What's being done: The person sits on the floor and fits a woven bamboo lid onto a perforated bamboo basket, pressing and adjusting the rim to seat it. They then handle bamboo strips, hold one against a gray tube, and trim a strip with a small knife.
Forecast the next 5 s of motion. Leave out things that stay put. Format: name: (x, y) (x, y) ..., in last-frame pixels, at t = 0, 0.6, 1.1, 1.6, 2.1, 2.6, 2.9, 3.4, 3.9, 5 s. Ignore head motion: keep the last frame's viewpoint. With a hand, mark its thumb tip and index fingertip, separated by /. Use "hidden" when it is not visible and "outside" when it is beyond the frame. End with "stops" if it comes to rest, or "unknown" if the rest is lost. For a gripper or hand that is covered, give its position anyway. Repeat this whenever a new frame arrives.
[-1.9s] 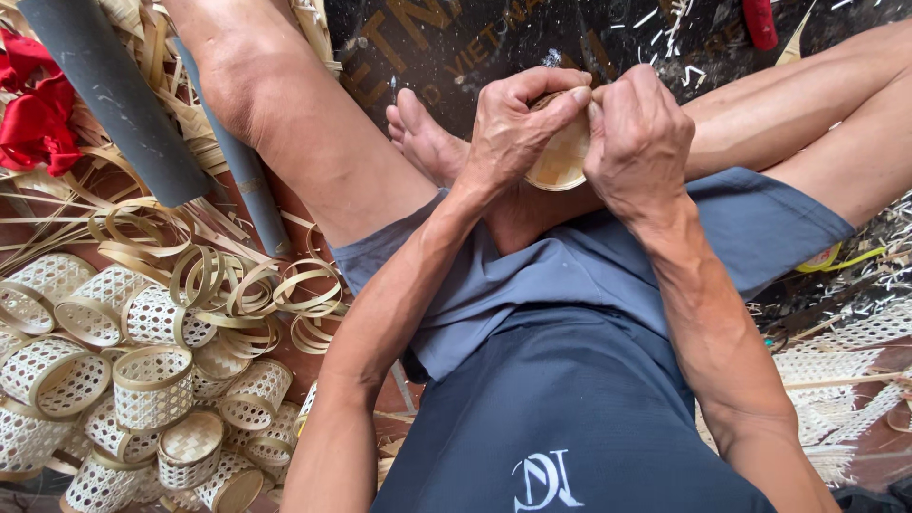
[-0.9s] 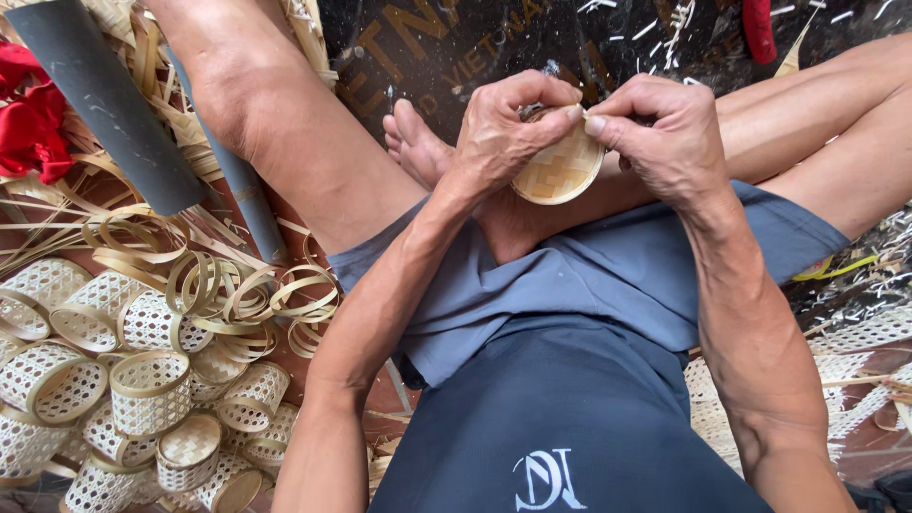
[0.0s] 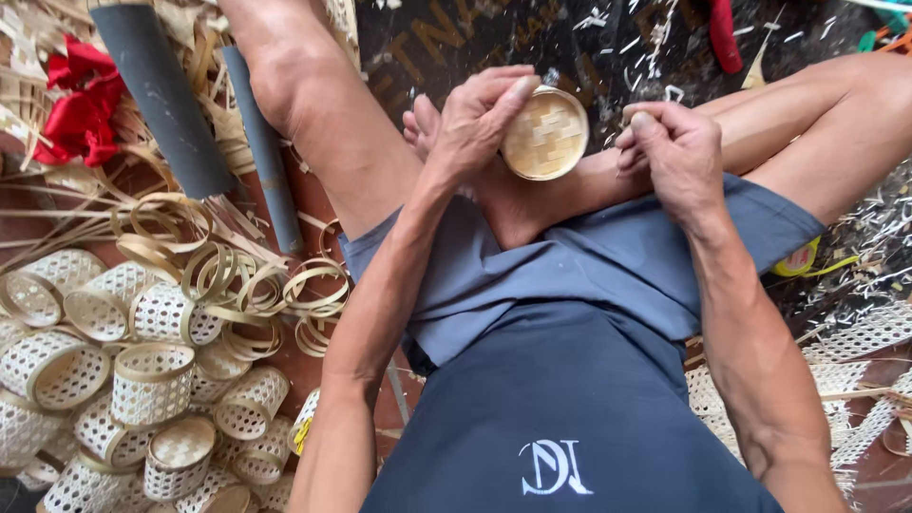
small perforated bamboo basket: (544, 133) (556, 137) (569, 113) (545, 172) (550, 173) (531, 88) (539, 131) (553, 121) (560, 133) (561, 132)
narrow gray plastic pipe: (261, 148) (261, 148) (261, 148) (261, 148) (261, 148) (261, 148) (261, 148) (261, 148) (261, 148) (707, 214)
left hand: (536, 79)/(545, 75) (523, 129)/(523, 110) (533, 177)/(524, 131) (529, 224)/(507, 157) (525, 180)/(514, 148) (533, 162)/(537, 110) (518, 198)/(531, 181) (522, 140)/(503, 116) (487, 137)/(482, 121) (531, 138)/(525, 91)
right hand: (622, 116)/(610, 109) (602, 115)/(596, 112) (608, 137)/(624, 74) (582, 199)/(576, 112) (586, 147)/(560, 125) (650, 99)/(602, 69) (577, 132)/(581, 95) (597, 96)/(598, 79) outside (832, 298)/(774, 234)

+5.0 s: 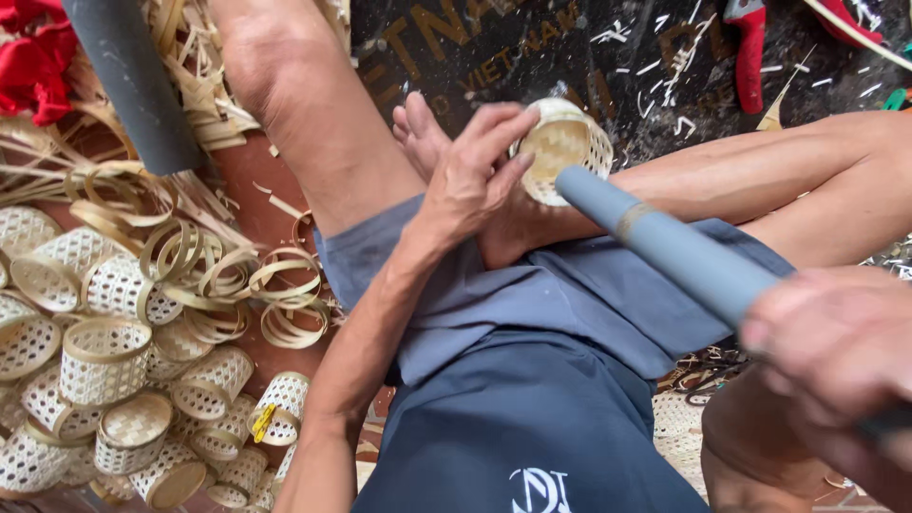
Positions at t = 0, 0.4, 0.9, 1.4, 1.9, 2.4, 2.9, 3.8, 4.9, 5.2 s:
small perforated bamboo basket: (563, 151) (566, 159) (566, 159) (577, 157) (584, 154) (608, 154) (626, 144) (599, 160) (600, 155) (604, 153)
narrow gray plastic pipe: (698, 271) (628, 254) (604, 214) (630, 216) (633, 207) (665, 200) (659, 180) (646, 207) (689, 251) (636, 223)
left hand: (530, 153)/(531, 103) (528, 171)/(535, 132) (531, 170)/(539, 128) (537, 154)/(555, 119) (546, 151)/(568, 113) (584, 134)/(619, 97) (600, 149)/(614, 93) (612, 136)/(624, 122) (576, 139)/(589, 101) (571, 131)/(587, 107)
right hand: (814, 435)/(766, 354) (721, 355)/(686, 267) (697, 274)/(661, 230) (694, 290)/(664, 257) (672, 230)/(643, 170) (761, 279)/(744, 200) (716, 228)/(711, 175) (702, 196)/(682, 148) (875, 380)/(848, 267) (738, 254)/(722, 175)

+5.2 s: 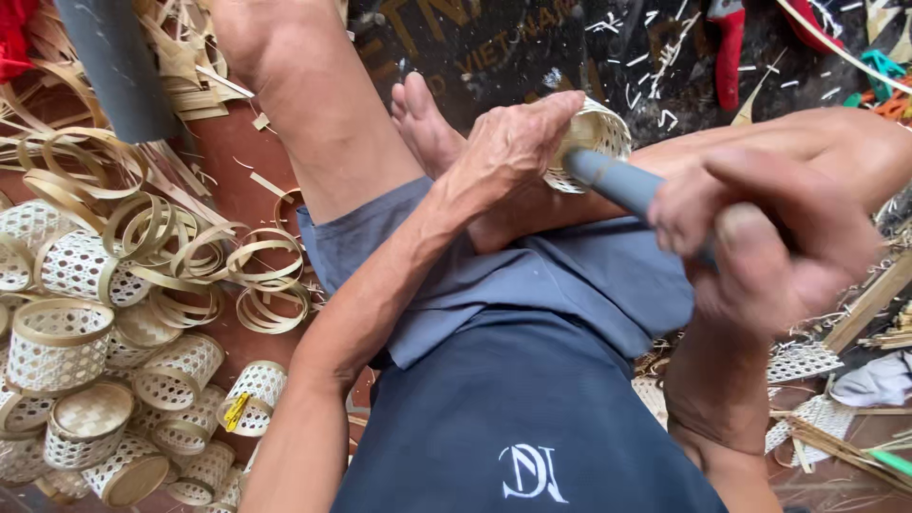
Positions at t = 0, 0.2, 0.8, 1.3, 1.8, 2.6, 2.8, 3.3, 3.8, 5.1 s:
small perforated bamboo basket: (587, 145) (586, 144) (592, 143) (580, 144) (583, 147) (554, 88) (525, 88) (486, 84) (493, 104) (469, 190)
narrow gray plastic pipe: (638, 192) hidden hidden (742, 217) hidden hidden hidden outside (633, 40) (633, 40)
left hand: (557, 123)/(573, 100) (571, 137)/(585, 87) (575, 113)/(598, 80) (546, 125)/(575, 91) (554, 135)/(584, 96) (517, 69)/(521, 35) (498, 84)/(503, 45) (450, 72)/(503, 44) (442, 82)/(504, 76) (468, 195)/(467, 170)
right hand: (731, 221)/(720, 146) (711, 236)/(690, 177) (699, 189)/(676, 139) (771, 244)/(740, 170) (678, 193)/(644, 146) (647, 194)/(617, 132) (579, 159)/(567, 104) (678, 87)/(723, 50) (638, 94)/(663, 68) (492, 181)/(503, 177)

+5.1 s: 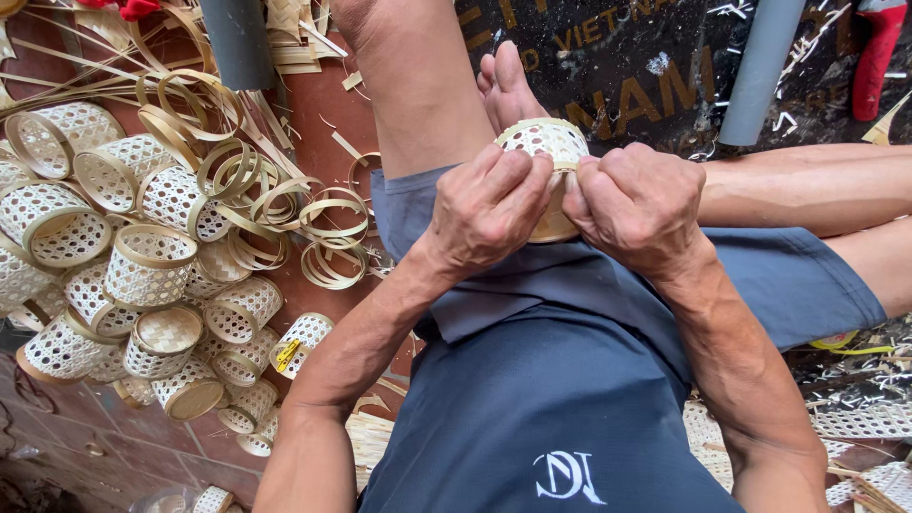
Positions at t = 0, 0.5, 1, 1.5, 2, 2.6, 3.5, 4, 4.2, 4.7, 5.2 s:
small perforated bamboo basket: (546, 178) (544, 173) (560, 127) (568, 133) (597, 63) (621, 68) (634, 86) stops
left hand: (544, 183)/(549, 156) (515, 175)/(508, 149) (502, 127)/(508, 101) (495, 137)/(508, 100) (598, 127)/(614, 100) (575, 65)/(572, 46) (642, 24)/outside (647, 19)/outside (642, 28)/outside (642, 24)/outside (636, 40)/(655, 3)
right hand: (572, 172)/(585, 169) (592, 172)/(595, 147) (613, 101)/(604, 102) (640, 118)/(649, 100) (650, 95)/(656, 73) (662, 67)/(673, 46) (669, 55)/outside (656, 49)/outside (655, 60)/outside (662, 50)/outside (679, 55)/(693, 20)

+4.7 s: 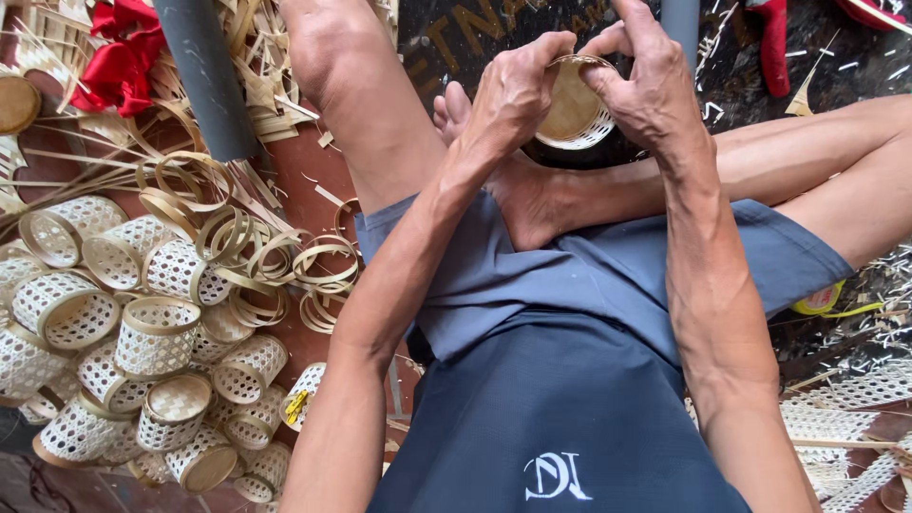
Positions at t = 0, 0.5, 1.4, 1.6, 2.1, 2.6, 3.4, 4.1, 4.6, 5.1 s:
narrow gray plastic pipe: (681, 26) (681, 26) (681, 26) (681, 26) (681, 26) (681, 26) (681, 26) (681, 26) (681, 26) outside
left hand: (569, 46)/(582, 16) (568, 61)/(576, 29) (569, 85)/(560, 31) (532, 140)/(520, 108) (527, 205)/(520, 186) (525, 183)/(514, 164) (524, 175)/(512, 140) (237, 110)/(165, 84) (334, 49)/outside outside
right hand: (590, 65)/outside (608, 67)/(611, 36) (623, 56)/(618, 39) (637, 122)/(636, 118) (604, 203)/(637, 183) (597, 172)/(617, 152) (661, 113)/(665, 100) (471, 84)/(439, 122) (470, 111)/(433, 66) unknown

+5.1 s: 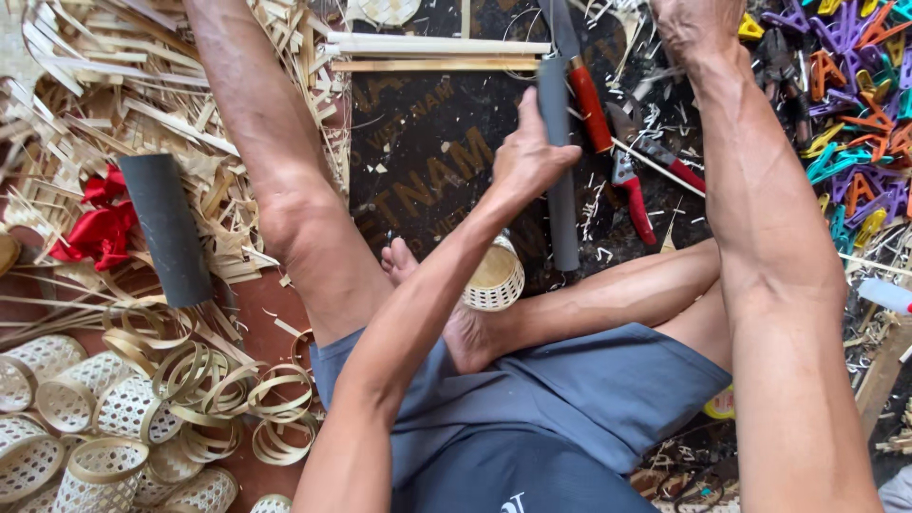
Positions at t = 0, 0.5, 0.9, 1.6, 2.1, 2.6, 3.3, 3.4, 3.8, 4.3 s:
narrow gray plastic pipe: (559, 164) (487, 215) (509, 258) (497, 301) (543, 412) (469, 253) (565, 417) (562, 361) (490, 300) (544, 429)
long flat bamboo strip: hidden hidden (663, 250) (603, 352) (470, 288) (535, 328) (537, 354) (524, 325) (523, 292) hidden
left hand: (585, 140)/(535, 68) (474, 185)/(497, 185) (497, 259)/(523, 244) (458, 288)/(521, 293) (496, 380)/(543, 381) (485, 266)/(456, 211) (521, 400)/(581, 376) (527, 369)/(552, 315) (514, 310)/(500, 254) (513, 363)/(549, 387)

